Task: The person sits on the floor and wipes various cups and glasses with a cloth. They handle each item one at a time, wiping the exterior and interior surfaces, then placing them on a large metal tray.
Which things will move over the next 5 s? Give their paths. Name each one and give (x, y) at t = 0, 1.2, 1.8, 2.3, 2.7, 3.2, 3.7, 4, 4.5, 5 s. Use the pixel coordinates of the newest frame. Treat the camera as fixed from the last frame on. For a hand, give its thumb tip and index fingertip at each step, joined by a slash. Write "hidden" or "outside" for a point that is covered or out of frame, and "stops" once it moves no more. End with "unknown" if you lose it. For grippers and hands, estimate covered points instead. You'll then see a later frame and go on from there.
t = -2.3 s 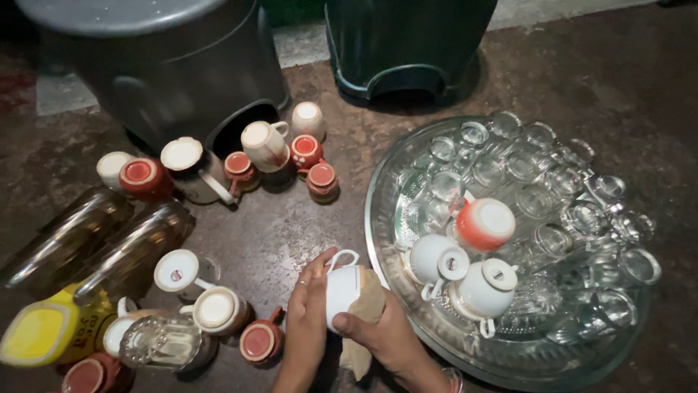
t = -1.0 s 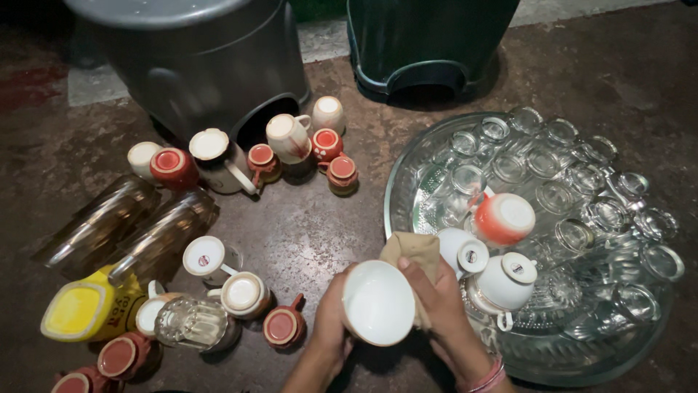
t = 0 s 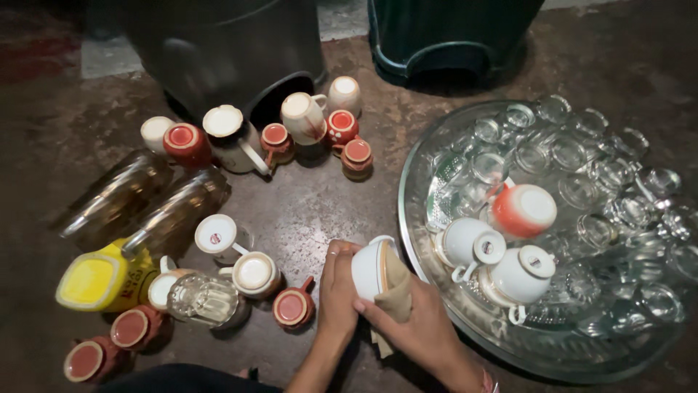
white teacup with gold rim: (373, 271) hidden (366, 231) (385, 242) (390, 238) (544, 259) (523, 259) (522, 263) (526, 269) (526, 269)
beige cloth: (394, 303) (386, 252) (416, 256) (429, 258) (421, 266) (599, 274) (568, 263) (565, 265) (582, 252) (403, 292)
ribbed clear drinking glass: (205, 300) (205, 300) (205, 300) (205, 300) (205, 300) (205, 300) (205, 300) (205, 300) (203, 312) (202, 322)
left hand: (342, 253)/(359, 256) (376, 270)/(379, 249) (345, 246)/(355, 231) (363, 252)/(377, 246) (371, 251)/(382, 247) (354, 247)/(363, 239) (368, 252)/(376, 245) (372, 254)/(379, 248) (283, 257)/(273, 229) (229, 303)/(216, 259)
right hand: (359, 304)/(370, 283) (379, 282)/(382, 237) (417, 249)/(427, 225) (428, 252)/(425, 231) (394, 271)/(416, 225) (566, 266)/(604, 229) (538, 265)/(567, 235) (536, 267)/(565, 237) (553, 256)/(578, 231) (400, 310)/(391, 268)

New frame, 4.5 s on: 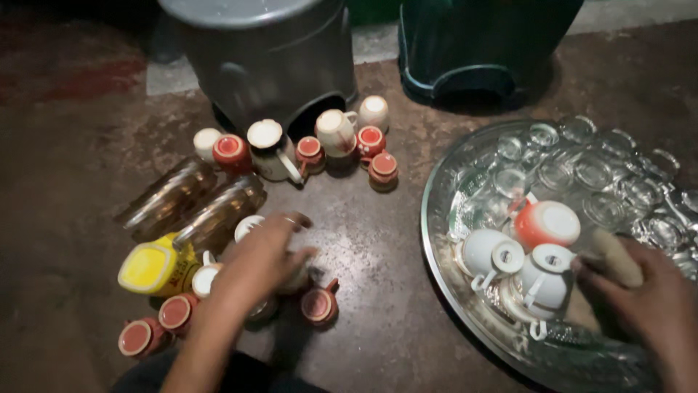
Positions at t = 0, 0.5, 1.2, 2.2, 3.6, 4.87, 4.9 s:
beige cloth: (609, 267) (424, 292) (410, 295) (446, 263) (456, 271) (444, 278) (439, 279)
ribbed clear drinking glass: (239, 294) (238, 304) (214, 284) (413, 249) (434, 273) (423, 258) (419, 260)
left hand: (313, 250)/(306, 224) (262, 290)/(252, 249) (229, 272)/(216, 256) (428, 265)/(402, 211) (406, 246)/(423, 268) (406, 242)/(411, 271) (407, 242)/(411, 272)
right hand: (578, 269)/(605, 247) (420, 309)/(414, 268) (404, 309)/(404, 271) (459, 254)/(439, 241) (451, 262)/(423, 259) (423, 273)/(426, 241) (418, 275)/(424, 236)

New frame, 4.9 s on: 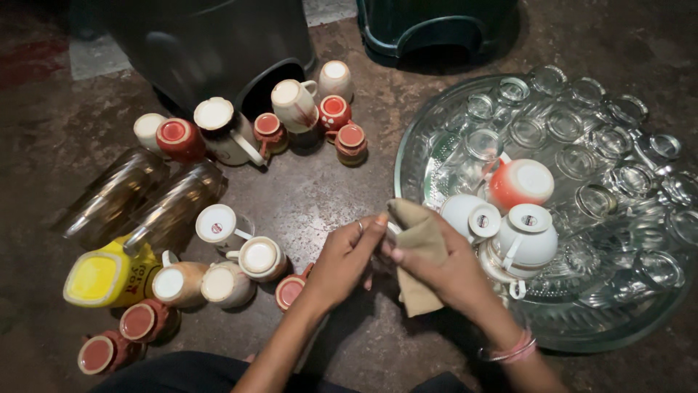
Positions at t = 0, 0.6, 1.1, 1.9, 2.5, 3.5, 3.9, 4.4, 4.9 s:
beige cloth: (418, 253) (415, 258) (437, 242) (455, 235) (432, 242) (407, 258) (408, 252) (415, 241) (448, 217)
ribbed clear drinking glass: (390, 237) (384, 243) (385, 235) (371, 208) (376, 215) (370, 227) (372, 226) (374, 216) (403, 223)
left hand: (380, 219)/(389, 249) (359, 210)/(373, 244) (357, 203)/(366, 230) (331, 186)/(346, 208) (343, 190)/(366, 228) (336, 195)/(358, 231) (362, 203)/(353, 197) (392, 216)/(364, 193) (411, 232)/(389, 208)
right hand: (395, 252)/(399, 211) (393, 287)/(395, 229) (419, 242)/(422, 219) (485, 211)/(447, 207) (462, 217)/(435, 217) (394, 258)/(404, 220) (388, 262)/(404, 223) (398, 256)/(414, 212) (455, 210)/(444, 194)

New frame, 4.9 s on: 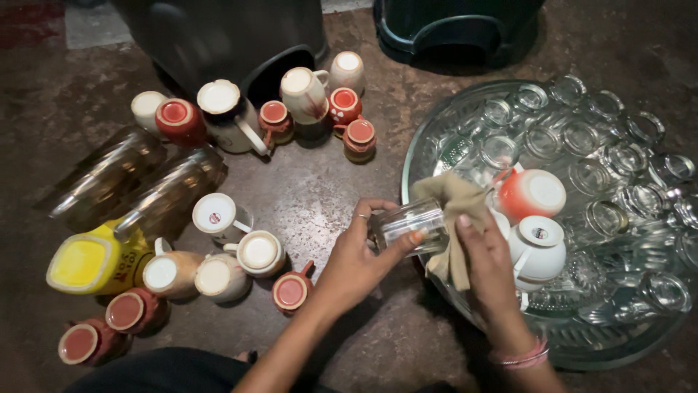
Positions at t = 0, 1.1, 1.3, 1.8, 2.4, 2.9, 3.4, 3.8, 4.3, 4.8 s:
beige cloth: (455, 224) (401, 315) (420, 306) (385, 305) (414, 311) (400, 314) (398, 290) (398, 287) (428, 266) (459, 248)
ribbed clear drinking glass: (409, 228) (388, 267) (392, 268) (383, 285) (395, 263) (396, 258) (389, 269) (394, 256) (401, 226) (392, 234)
left hand: (418, 238)/(393, 211) (388, 232)/(384, 232) (395, 236)/(388, 231) (386, 244)/(378, 250) (402, 233)/(393, 234) (403, 232)/(393, 231) (396, 229)/(390, 233) (394, 226)/(386, 223) (414, 240)/(388, 201) (384, 211)/(354, 209)
right hand: (463, 217)/(451, 199) (400, 288)/(391, 268) (421, 271)/(395, 273) (368, 321)/(382, 303) (408, 280)/(392, 270) (393, 284)/(388, 261) (374, 298)/(381, 267) (377, 283)/(383, 257) (409, 253)/(410, 237) (519, 214)/(454, 212)

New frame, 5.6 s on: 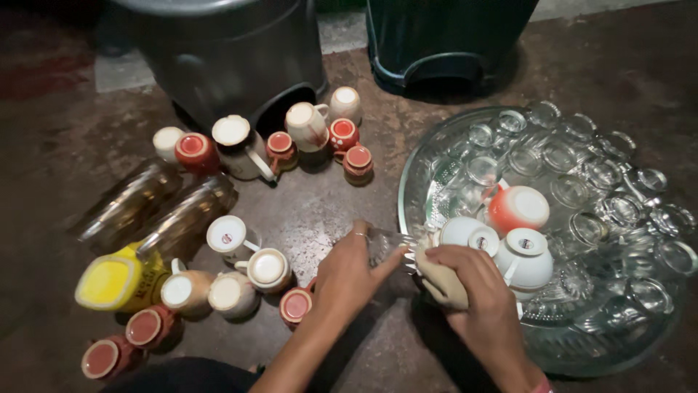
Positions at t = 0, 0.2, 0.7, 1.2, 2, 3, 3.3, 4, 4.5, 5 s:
beige cloth: (441, 275) (465, 305) (433, 339) (501, 329) (560, 330) (537, 288) (440, 313) (448, 303) (447, 298) (424, 296)
ribbed clear drinking glass: (395, 255) (397, 252) (413, 302) (481, 307) (561, 297) (554, 325) (551, 336) stops
cream mug with orange flower pattern: (268, 270) (268, 270) (268, 270) (268, 270) (268, 270) (268, 270) (268, 270) (274, 269) (264, 251) (355, 281)
left hand: (403, 249)/(369, 235) (404, 258)/(376, 225) (416, 317)/(403, 263) (452, 349)/(443, 278) (213, 225)/(211, 213) (220, 217)/(215, 209) (244, 223)/(231, 211) (275, 295)/(278, 243) (273, 268)/(250, 233) (354, 277)/(331, 255)
right hand: (435, 295)/(436, 259) (470, 328)/(469, 288) (424, 339)/(414, 296) (461, 327)/(497, 287) (541, 325)/(573, 297) (501, 292)/(538, 267) (418, 320)/(432, 286) (425, 312)/(441, 279) (425, 305)/(445, 274) (432, 281)/(415, 279)

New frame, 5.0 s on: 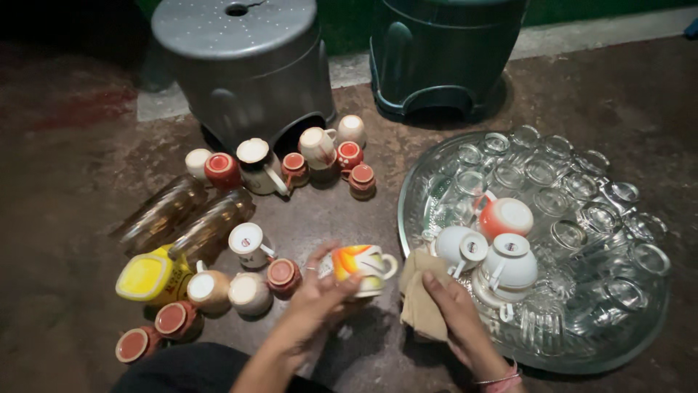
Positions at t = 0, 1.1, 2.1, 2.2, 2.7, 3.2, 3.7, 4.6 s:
beige cloth: (423, 293) (416, 276) (433, 295) (430, 293) (382, 278) (400, 304) (394, 297) (408, 296)
cream mug with orange flower pattern: (358, 270) (368, 265) (415, 295) (415, 297) (398, 300) (379, 304) (375, 290) (374, 289)
left hand: (357, 267)/(338, 252) (342, 241)/(365, 249) (405, 320)/(414, 299) (403, 318)/(411, 291) (344, 253)/(382, 261) (374, 267)/(396, 287) (367, 259)/(387, 275) (357, 256)/(377, 267)
right hand: (429, 278)/(415, 279) (418, 276)/(438, 247) (434, 264)/(415, 263) (429, 266)/(411, 262) (380, 317)/(369, 276) (394, 286)/(387, 268) (368, 327)/(389, 266) (398, 291)/(390, 266)

